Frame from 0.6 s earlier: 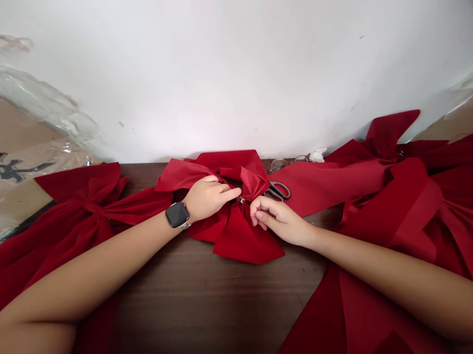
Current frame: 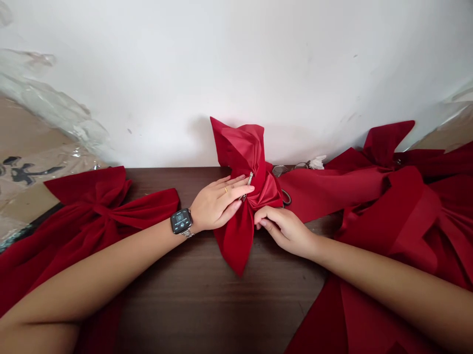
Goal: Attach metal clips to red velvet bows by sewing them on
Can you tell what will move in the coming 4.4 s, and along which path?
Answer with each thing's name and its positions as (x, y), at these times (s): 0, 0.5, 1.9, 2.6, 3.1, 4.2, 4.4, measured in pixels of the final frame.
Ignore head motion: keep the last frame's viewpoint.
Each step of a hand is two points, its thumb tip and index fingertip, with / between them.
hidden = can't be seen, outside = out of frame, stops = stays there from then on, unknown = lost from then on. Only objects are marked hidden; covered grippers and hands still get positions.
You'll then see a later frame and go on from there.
red velvet bow with metal clip: (248, 192) (265, 179) (286, 167) (281, 192) (272, 195) (261, 187) (259, 189)
left hand: (236, 200)/(253, 188) (243, 217)/(259, 214) (232, 201)/(233, 209) (250, 213)/(249, 213) (251, 210)/(248, 206) (239, 199)/(240, 199) (242, 195)/(233, 196)
right hand: (261, 219)/(256, 228) (266, 225)/(254, 228) (378, 166)/(354, 184) unknown

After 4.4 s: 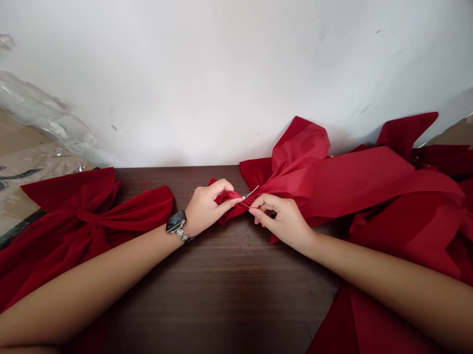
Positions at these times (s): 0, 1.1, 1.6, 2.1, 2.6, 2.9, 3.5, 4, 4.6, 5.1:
red velvet bow with metal clip: (260, 192) (257, 197) (256, 198) (255, 198) stops
sewing needle with thread: (246, 206) (245, 215) (246, 219) (246, 219) (246, 217) (245, 215) (245, 215) hidden hidden hidden
left hand: (241, 199)/(231, 199) (243, 216)/(240, 206) (232, 205)/(236, 206) (236, 211)/(232, 207) (234, 213)/(225, 213) (233, 208)/(232, 212) (234, 212)/(240, 211) (235, 210)/(234, 209) (235, 201)/(234, 205) (241, 202)/(237, 207)
right hand: (251, 212)/(254, 216) (253, 218)/(246, 221) (254, 220)/(248, 222) (253, 219)/(248, 222) (254, 218)/(249, 220) (253, 217)/(247, 217) (251, 220)/(249, 222) (253, 223)/(249, 226) (250, 219)/(251, 225) (251, 215)/(253, 220)

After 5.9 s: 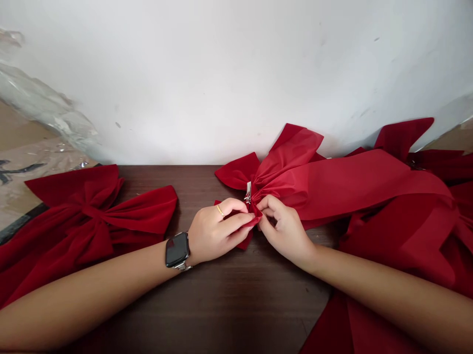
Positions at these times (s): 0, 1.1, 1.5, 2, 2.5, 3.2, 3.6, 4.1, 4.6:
red velvet bow with metal clip: (255, 195) (247, 199) (245, 198) (247, 201) (250, 205) (250, 203) (247, 200) stops
sewing needle with thread: hidden hidden hidden (251, 207) hidden hidden (268, 186) hidden hidden
left hand: (250, 225)/(252, 218) (236, 202)/(240, 198) (234, 199)/(237, 198) (237, 201)/(246, 197) (242, 208)/(247, 207) (241, 211)/(245, 208) (238, 211)/(250, 203) stops
right hand: (258, 214)/(259, 216) (260, 207)/(261, 214) (264, 195)/(266, 201) (256, 210)/(256, 213) (259, 213)/(261, 215) (257, 208)/(260, 209) (263, 194)/(269, 200) (267, 207)/(268, 206) (259, 220)/(262, 220)

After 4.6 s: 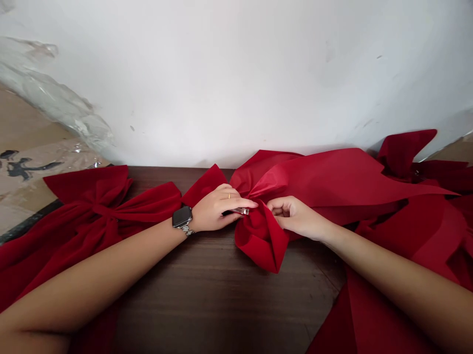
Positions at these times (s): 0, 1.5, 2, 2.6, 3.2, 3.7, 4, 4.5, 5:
left hand: (243, 211)/(255, 206) (250, 220)/(249, 218) (251, 220)/(250, 217) (254, 223)/(248, 215) (255, 223)/(248, 218) (256, 227)/(249, 217) (249, 217)/(251, 209) (249, 217)/(249, 210) (252, 223)/(245, 217)
right hand: (264, 224)/(267, 223) (262, 224)/(267, 226) (261, 225)/(267, 228) (257, 225)/(266, 228) (257, 227)/(265, 228) (255, 228)/(269, 229) (261, 221)/(276, 226) stops

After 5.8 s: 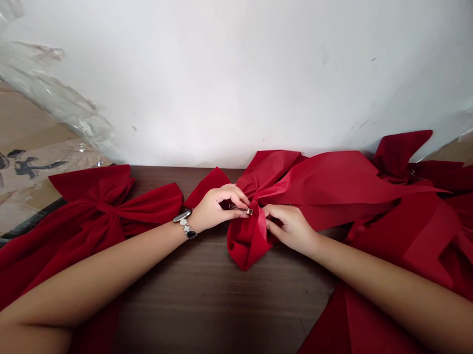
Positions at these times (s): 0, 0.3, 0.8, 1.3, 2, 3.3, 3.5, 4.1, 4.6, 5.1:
red velvet bow with metal clip: (252, 204) (253, 205) (253, 202) (247, 199) (250, 202) (253, 210) (252, 212) (252, 214) (252, 236) (254, 210)
sewing needle with thread: hidden (253, 201) (255, 205) hidden hidden hidden (258, 207) (317, 172) (282, 194) (261, 207)
left hand: (250, 217)/(241, 212) (252, 215)/(241, 209) (252, 205)/(248, 212) (247, 196)/(246, 204) (251, 199)/(257, 204) (256, 208)/(251, 217) (257, 207)/(250, 216) (254, 208)/(247, 222) (259, 227)/(235, 235) (242, 215)/(249, 202)
right hand: (261, 219)/(262, 224) (265, 219)/(260, 221) (259, 226)/(253, 228) (257, 230)/(254, 236) (260, 214)/(256, 205) (255, 214)/(255, 220) (268, 194)/(269, 200) (322, 167)/(321, 172) (258, 233)/(262, 230) (269, 210)/(272, 216)

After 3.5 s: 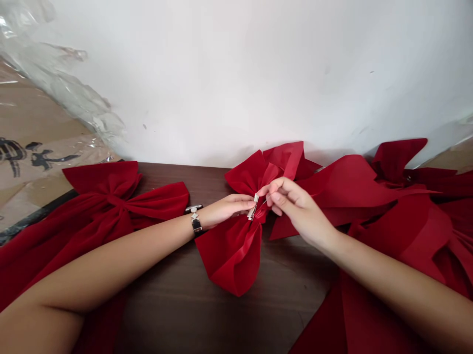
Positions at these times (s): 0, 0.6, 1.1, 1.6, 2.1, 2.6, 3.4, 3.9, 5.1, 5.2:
red velvet bow with metal clip: (256, 208) (256, 211) (256, 231) (258, 207) (261, 204) (257, 198) (251, 192) stops
sewing needle with thread: (262, 204) (320, 171) (286, 192) (265, 204) (265, 201) (261, 193) (252, 188) stops
left hand: (261, 204)/(254, 213) (258, 205)/(251, 219) (263, 222)/(240, 229) (247, 211)/(254, 200) (245, 203)/(250, 204) (243, 194)/(247, 195) (239, 189)/(242, 194) (237, 189)/(239, 192) (230, 190)/(237, 192) (230, 190)/(237, 192)
right hand: (273, 191)/(273, 197) (324, 167)/(323, 171) (262, 228)/(265, 225) (272, 208)/(274, 214) (271, 202)/(271, 209) (268, 192)/(268, 199) (257, 187)/(258, 189) (261, 192)/(259, 195) stops

